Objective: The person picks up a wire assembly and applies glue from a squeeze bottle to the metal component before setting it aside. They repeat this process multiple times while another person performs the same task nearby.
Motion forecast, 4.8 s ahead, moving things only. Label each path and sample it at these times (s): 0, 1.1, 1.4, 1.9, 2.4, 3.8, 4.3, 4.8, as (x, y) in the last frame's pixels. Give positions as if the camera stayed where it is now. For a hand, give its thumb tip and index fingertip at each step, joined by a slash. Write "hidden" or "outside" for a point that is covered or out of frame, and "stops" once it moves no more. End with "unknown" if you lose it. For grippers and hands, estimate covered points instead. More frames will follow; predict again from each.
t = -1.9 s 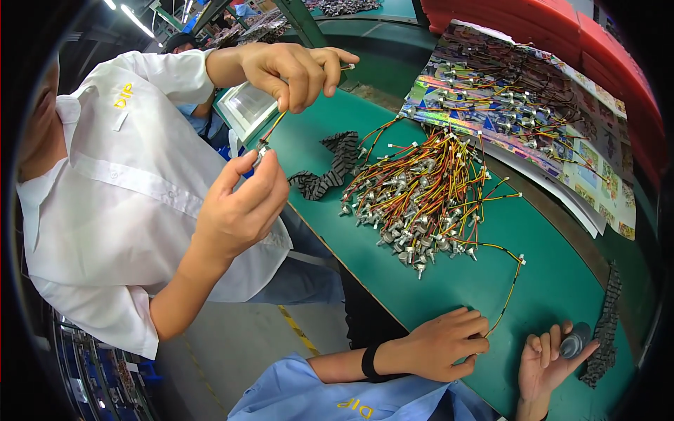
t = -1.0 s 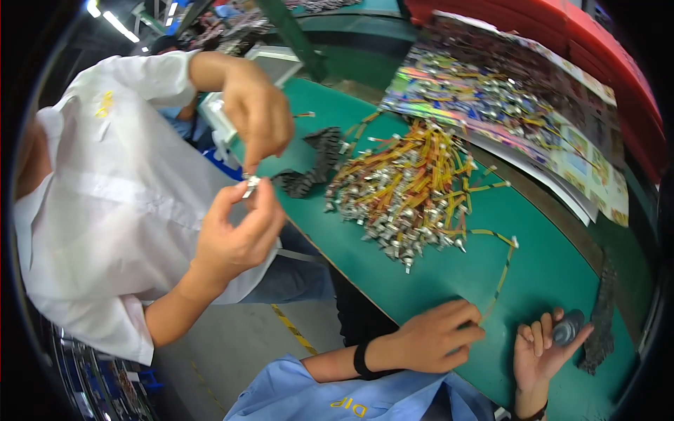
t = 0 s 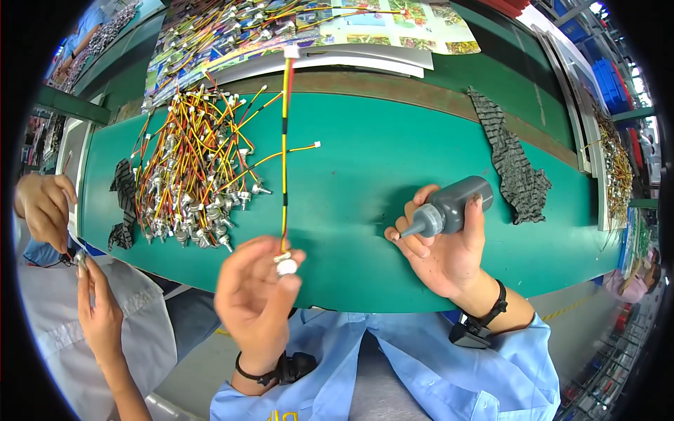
dark grey glue squeeze bottle: (453, 207) (572, 180) (503, 243) (449, 255) (444, 231) (453, 268) (449, 260) (455, 264)
potentiometer wire assembly: (285, 174) (345, 164) (336, 163) (390, 186) (374, 201) (344, 204) (339, 207) (337, 208)
left hand: (300, 272)/(279, 240) (329, 255)/(322, 225) (345, 256)/(337, 221) (351, 253)/(379, 246) (375, 272)/(371, 251) (368, 278)/(358, 252) stops
right hand: (483, 193)/(421, 202) (567, 166)/(555, 155) (499, 279)/(476, 203) (435, 326)/(406, 228) (431, 279)/(403, 200) (402, 322)/(418, 244) (403, 315)/(414, 231) (407, 318)/(420, 240)

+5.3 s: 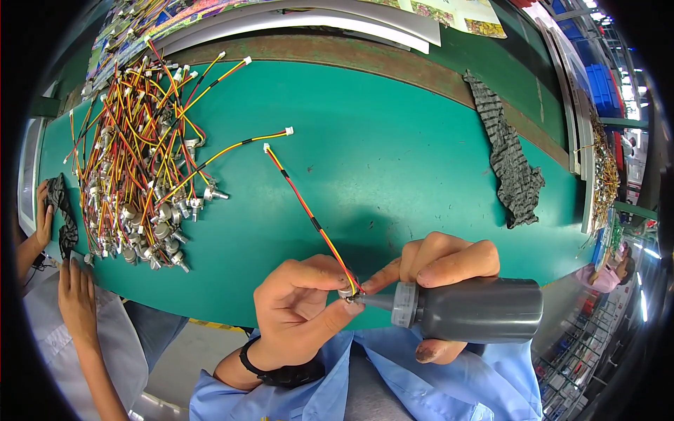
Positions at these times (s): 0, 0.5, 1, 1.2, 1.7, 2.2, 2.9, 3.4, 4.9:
dark grey glue squeeze bottle: (469, 308) (470, 306) (477, 297) (478, 297) (496, 276) (489, 237) (464, 327) (466, 318) (460, 232)
potentiometer wire assembly: (314, 221) (313, 224) (319, 222) (320, 222) (317, 222) (297, 214) (300, 260) (313, 250) hidden
left hand: (355, 309)/(339, 285) (366, 313)/(356, 291) (350, 311)/(338, 287) (351, 313)/(338, 287) (346, 309)/(333, 287) (308, 298)/(301, 272) (324, 332)/(315, 307) (332, 339)/(324, 310) (165, 228)/(150, 205)
right hand: (402, 361)/(429, 283) (407, 359)/(429, 279) (413, 353)/(433, 270) (416, 354)/(435, 269) (480, 342)/(457, 244) (543, 271)/(450, 217) (454, 388)/(411, 284) (450, 373)/(414, 285) (492, 233)/(418, 220)

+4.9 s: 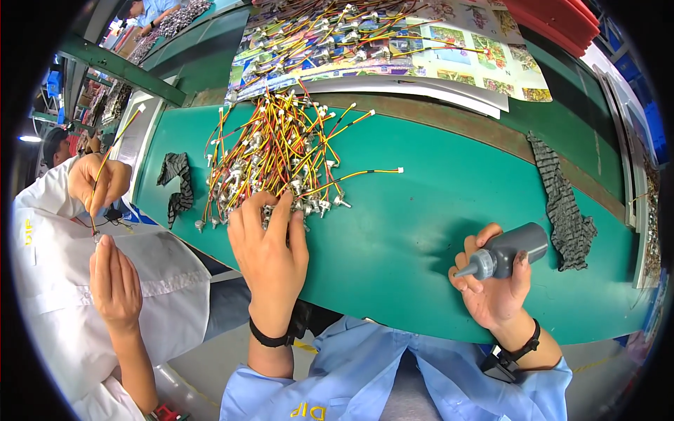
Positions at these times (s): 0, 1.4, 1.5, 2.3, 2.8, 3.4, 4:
dark grey glue squeeze bottle: (509, 252) (495, 261) (497, 259) (503, 253) (493, 243) (493, 241) (500, 254)
potentiometer wire assembly: hidden (441, 219) (422, 222) (407, 233) (401, 230) (397, 229) (396, 230)
left hand: (294, 215)/(289, 195) (423, 297)/(428, 273) (430, 300)/(433, 273) (421, 293)/(423, 274) stops
right hand: (530, 252)/(481, 242) (519, 284)/(471, 249) (526, 277)/(471, 247) (535, 257)/(476, 243) (530, 226)/(473, 242) (523, 218)/(476, 237) (533, 242)/(472, 248)

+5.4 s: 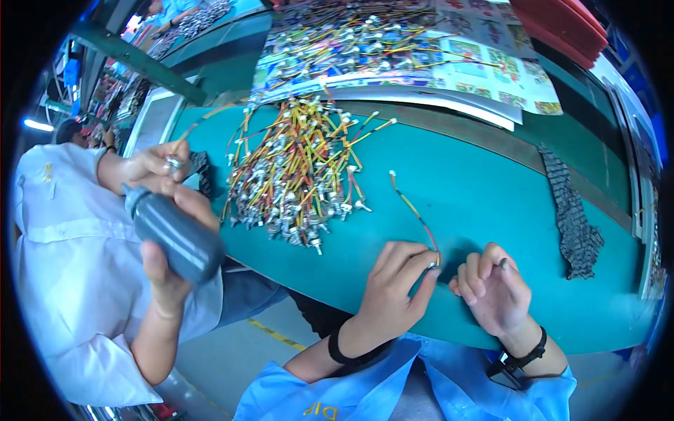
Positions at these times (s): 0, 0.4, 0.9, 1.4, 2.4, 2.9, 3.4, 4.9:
left hand: (433, 275)/(437, 252) (437, 292)/(440, 270) (440, 322)/(445, 307) (439, 319)/(444, 302) (438, 315)/(442, 304) (437, 319)/(445, 305) (439, 321)/(438, 314) (437, 315)/(447, 301)
right hand: (510, 259)/(488, 278) (513, 266)/(485, 283) (506, 289)/(476, 295) (508, 273)/(479, 288) (511, 266)/(476, 285) (513, 263)/(476, 283) (506, 278)/(469, 292) (515, 258)/(479, 273)

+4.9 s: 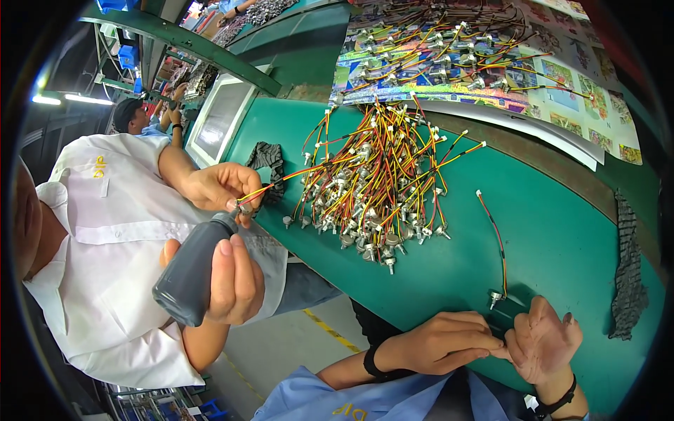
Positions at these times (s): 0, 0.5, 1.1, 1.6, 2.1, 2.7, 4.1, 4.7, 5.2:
left hand: (487, 353)/(499, 343) (487, 352)/(487, 346) (487, 346)/(494, 338) (483, 324)/(483, 322) (478, 333)/(478, 331) (475, 327)/(476, 324) (469, 334)/(464, 331) (477, 324)/(481, 322) (474, 330)/(477, 330)
right hand: (572, 312)/(536, 321) (565, 312)/(527, 327) (573, 306)/(537, 319) (576, 299)/(542, 307) (581, 300)/(545, 304) (577, 335)/(532, 337) (502, 407)/(489, 376) (580, 330)/(529, 345) (564, 354)/(521, 351)

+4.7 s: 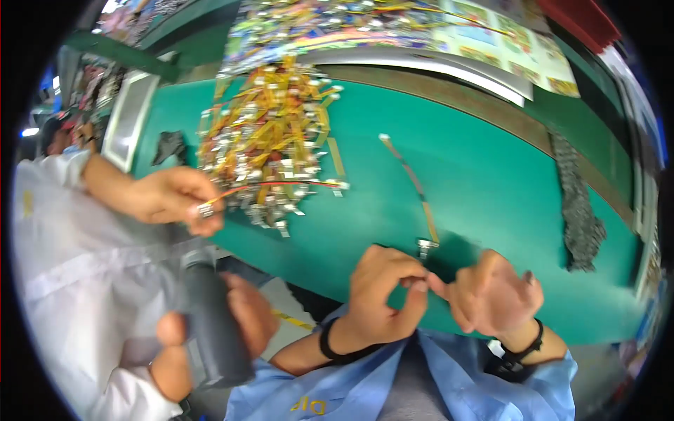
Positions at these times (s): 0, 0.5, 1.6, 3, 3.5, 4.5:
left hand: (415, 278)/(419, 275) (414, 285)/(417, 284) (416, 300)/(408, 303) (413, 299)/(407, 297) (424, 293)/(416, 297) (424, 286)/(421, 285)
right hand: (539, 268)/(482, 293) (526, 297)/(473, 300) (527, 295)/(471, 301) stops

